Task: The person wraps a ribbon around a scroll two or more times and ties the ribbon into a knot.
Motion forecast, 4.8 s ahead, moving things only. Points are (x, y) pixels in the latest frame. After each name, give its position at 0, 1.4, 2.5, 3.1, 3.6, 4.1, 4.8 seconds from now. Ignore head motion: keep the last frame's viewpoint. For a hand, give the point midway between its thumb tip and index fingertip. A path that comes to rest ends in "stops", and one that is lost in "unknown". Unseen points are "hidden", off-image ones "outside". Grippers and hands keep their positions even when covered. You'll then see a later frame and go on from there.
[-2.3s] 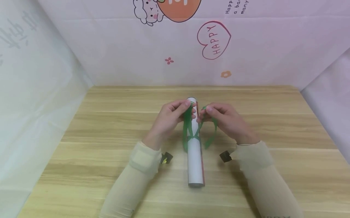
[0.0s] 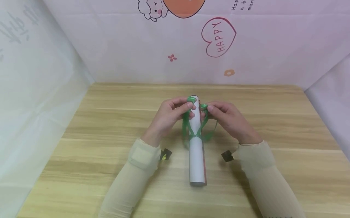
right hand: (207, 111) (208, 112) (207, 106) (226, 98) (209, 132) (213, 124) (209, 109)

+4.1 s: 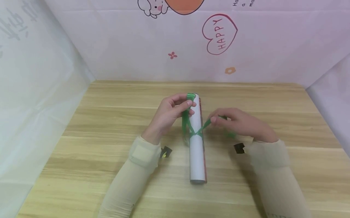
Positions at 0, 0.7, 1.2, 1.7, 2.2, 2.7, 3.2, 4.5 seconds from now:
green ribbon: (196, 131) (196, 131) (197, 130) (196, 124) (197, 124) (195, 123) (196, 119) (200, 123)
left hand: (197, 101) (198, 102) (198, 102) (196, 103) (200, 108) (202, 109) (198, 106) (199, 113)
right hand: (213, 123) (210, 107) (206, 105) (206, 105) (201, 104) (202, 107) stops

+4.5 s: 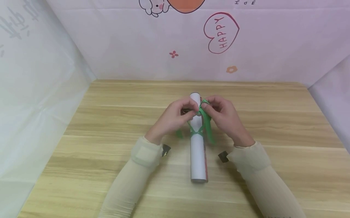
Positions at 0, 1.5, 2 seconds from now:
left hand: (201, 112) (197, 110) (188, 121)
right hand: (205, 105) (207, 107) (218, 116)

